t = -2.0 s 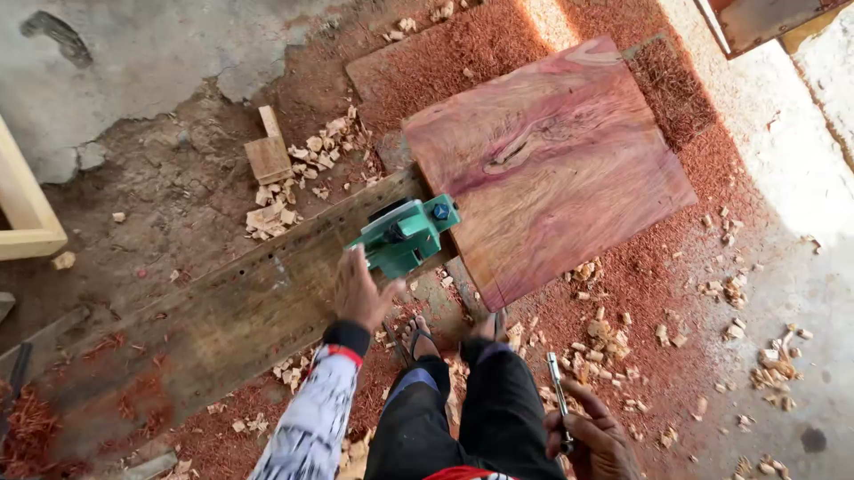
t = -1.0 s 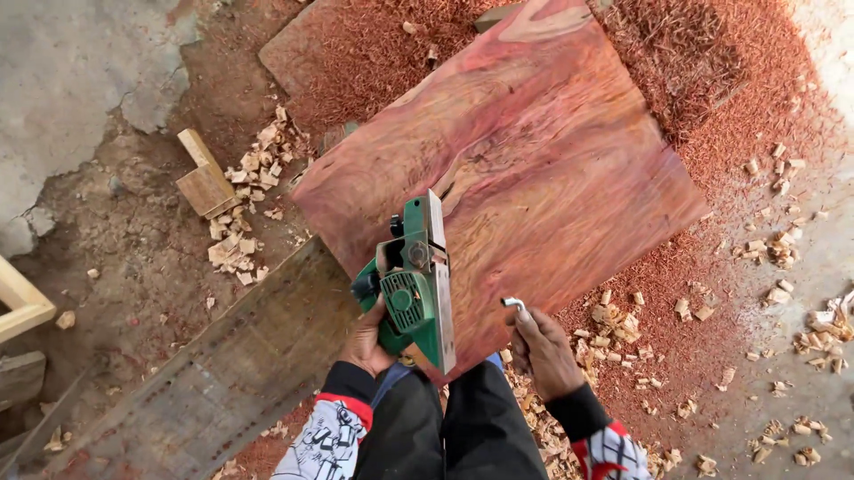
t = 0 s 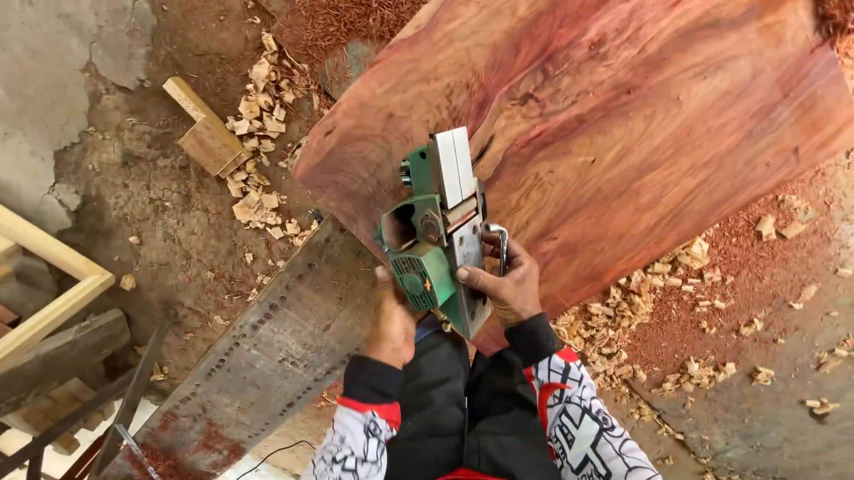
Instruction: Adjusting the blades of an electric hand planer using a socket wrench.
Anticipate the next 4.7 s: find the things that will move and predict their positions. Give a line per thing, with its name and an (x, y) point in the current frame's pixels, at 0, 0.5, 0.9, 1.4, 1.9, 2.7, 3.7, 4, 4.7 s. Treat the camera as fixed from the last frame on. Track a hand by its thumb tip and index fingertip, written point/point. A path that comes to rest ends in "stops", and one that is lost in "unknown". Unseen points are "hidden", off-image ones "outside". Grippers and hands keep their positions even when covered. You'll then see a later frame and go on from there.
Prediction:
green electric hand planer: (438, 233) (440, 236) (435, 249) (436, 251) (447, 247) (447, 249) (444, 243) (441, 243) (432, 238)
L-shaped metal socket wrench: (502, 247) (488, 246) (482, 225) (486, 224) (497, 231) (500, 267) (472, 229) (473, 231) (461, 222)
left hand: (388, 274)/(418, 263) (440, 224)/(395, 181) (434, 228)/(395, 199) (431, 242)/(395, 200) (433, 240)/(396, 197) (438, 237)/(400, 195) (436, 233)/(396, 191) (434, 230)/(395, 190) (440, 234)/(393, 194)
right hand: (462, 272)/(477, 236) (469, 257)/(468, 248) (463, 232)/(461, 237) (465, 226)/(462, 232) (504, 239)/(483, 243) (513, 245)/(497, 250) (481, 226)/(472, 251) (484, 223)/(472, 249) (470, 219)/(454, 241)

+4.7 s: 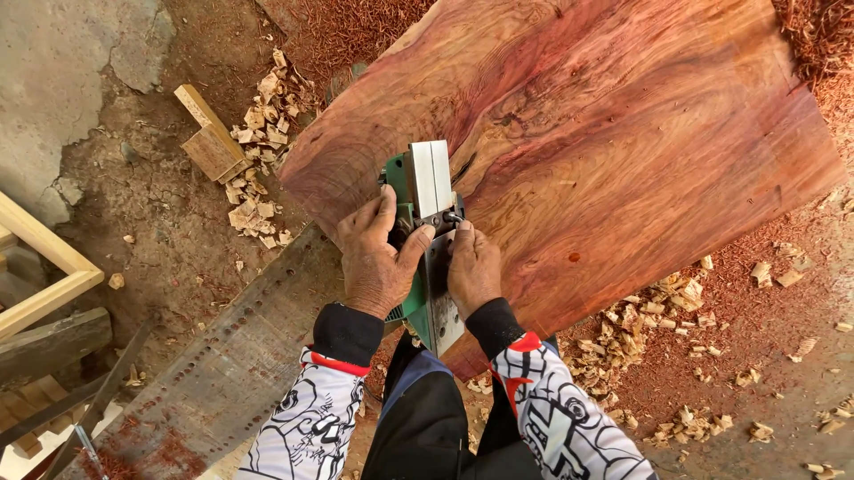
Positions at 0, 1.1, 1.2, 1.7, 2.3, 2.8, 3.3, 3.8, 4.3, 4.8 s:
green electric hand planer: (423, 237) (430, 238) (432, 238) (434, 233) (427, 236) (425, 234) (424, 234) (426, 242) (438, 236) (443, 238)
L-shaped metal socket wrench: (456, 224) (464, 224) (466, 225) (461, 229) (454, 225) (453, 217) (457, 214) (455, 215) (474, 220) (466, 216)
left hand: (431, 233)/(386, 192) (433, 231)/(388, 185) (433, 232)/(390, 187) (434, 228)/(390, 183) (434, 228)/(394, 182) (431, 224)/(392, 184) (428, 219)/(396, 179) (426, 222)/(398, 187) (434, 227)/(403, 187) (437, 223)/(406, 181)
right hand: (465, 221)/(448, 243) (480, 216)/(467, 249) (480, 216)/(466, 249) (477, 224)/(467, 261) (471, 216)/(453, 249) (465, 211)/(444, 233) (465, 207)/(454, 204) (458, 219)/(458, 209) (485, 220)/(473, 219) (469, 220)/(462, 215)

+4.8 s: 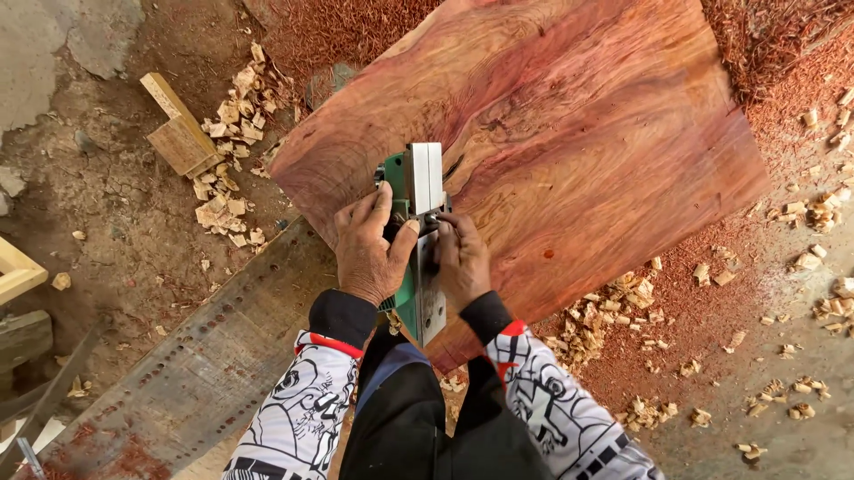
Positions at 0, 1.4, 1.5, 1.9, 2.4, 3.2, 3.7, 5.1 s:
L-shaped metal socket wrench: (438, 220) (437, 225) (436, 224) (438, 225) (437, 225) (439, 226) (432, 227) (488, 189)
right hand: (441, 223)/(434, 219) (450, 215)/(434, 250) (447, 214)/(431, 252) (447, 216)/(431, 247) (444, 218)/(433, 252) (440, 228)/(450, 224) (446, 223)/(449, 254) (490, 196)/(487, 208)

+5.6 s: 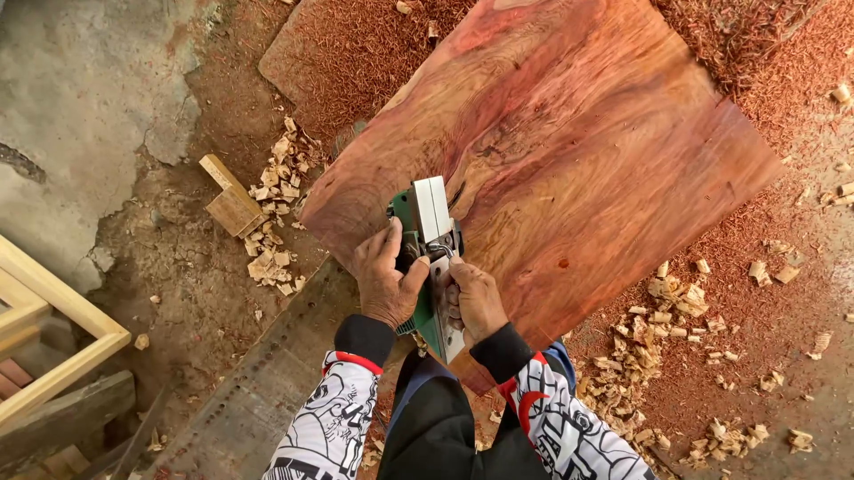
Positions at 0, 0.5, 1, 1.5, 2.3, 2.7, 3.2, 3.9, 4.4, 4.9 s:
L-shaped metal socket wrench: (446, 255) (447, 250) (520, 216) (536, 214) stops
left hand: (425, 260)/(392, 220) (424, 264)/(393, 223) (419, 259)/(397, 225) (423, 251)/(418, 249) (414, 251)/(409, 251) (419, 259)/(414, 251) (420, 257)/(414, 261) (427, 258)/(421, 245) (425, 275)/(409, 247) (421, 267)/(407, 247)
right hand: (455, 258)/(452, 285) (456, 259)/(463, 270) (496, 230)/(497, 225) (436, 236)/(440, 237) (436, 239)/(440, 241) (435, 246)/(439, 245) (429, 245)/(431, 244) (432, 243)/(436, 245) stops

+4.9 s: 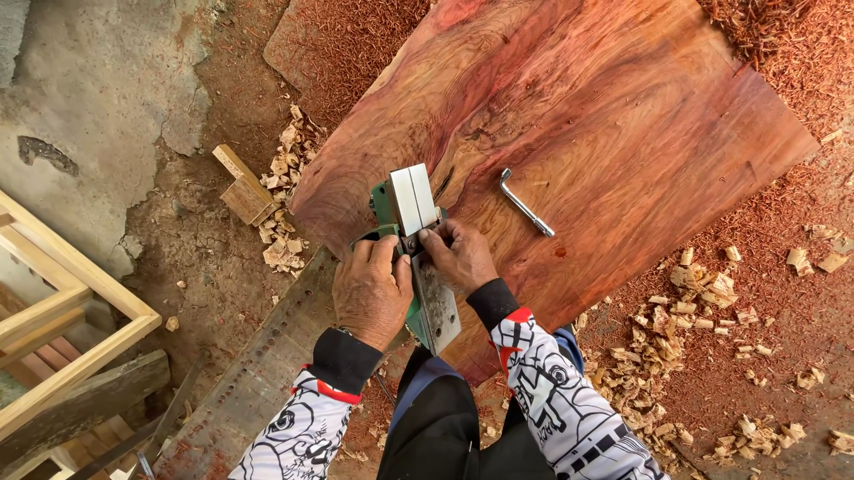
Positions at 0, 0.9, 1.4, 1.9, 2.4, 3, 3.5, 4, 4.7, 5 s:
green electric hand planer: (416, 253) (418, 253) (416, 253) (415, 250) (416, 255) (430, 249) (420, 243) (398, 229) (407, 245) (405, 248)
left hand: (405, 260)/(391, 239) (404, 252)/(393, 235) (403, 254)/(392, 236) (410, 241)/(388, 236) (409, 242)/(389, 239) (420, 235)/(399, 230) (408, 234)/(388, 229) (391, 223)/(371, 222) (394, 233)/(374, 231) (394, 240)/(373, 236)
right hand: (425, 238)/(432, 241) (426, 237)/(434, 243) (422, 234)/(429, 239) (426, 240)/(432, 239) (433, 241)/(441, 241) (294, 461)/(290, 440) unknown

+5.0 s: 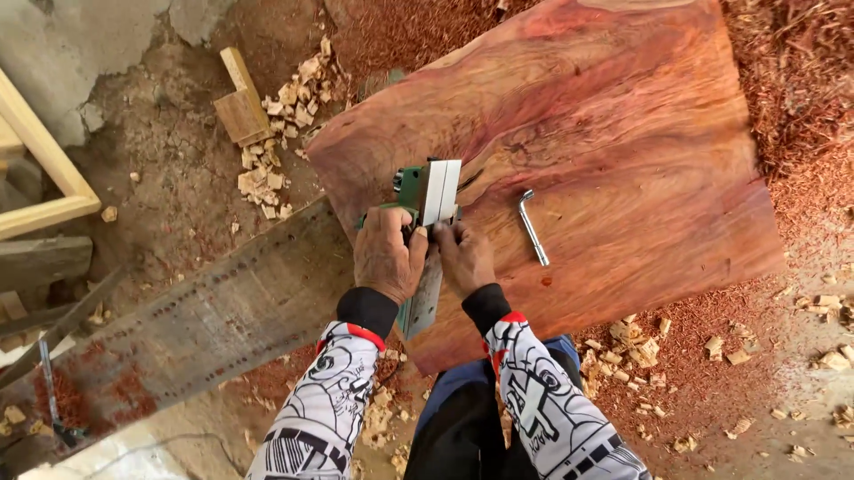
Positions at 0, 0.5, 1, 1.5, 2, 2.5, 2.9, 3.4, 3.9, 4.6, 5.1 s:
small blade clamp bolt: hidden hidden hidden hidden hidden hidden (441, 238) (477, 230) (479, 213) stops
left hand: (422, 233)/(405, 222) (423, 232)/(405, 223) (425, 231)/(407, 221) (426, 232)/(409, 221) (426, 233)/(408, 222) (425, 234)/(407, 223) (424, 233)/(406, 223) (422, 237)/(404, 229) (423, 242)/(404, 228) (424, 245)/(413, 231) (421, 248)/(417, 239)
right hand: (439, 227)/(439, 240) (448, 226)/(447, 234) (448, 239)/(448, 230) (450, 235)/(451, 229) (443, 234)/(447, 232) (441, 232)/(443, 243) (443, 236)/(444, 228) (475, 230)/(479, 226) (459, 230)/(454, 241) (460, 231)/(457, 240) (454, 242)/(451, 235)

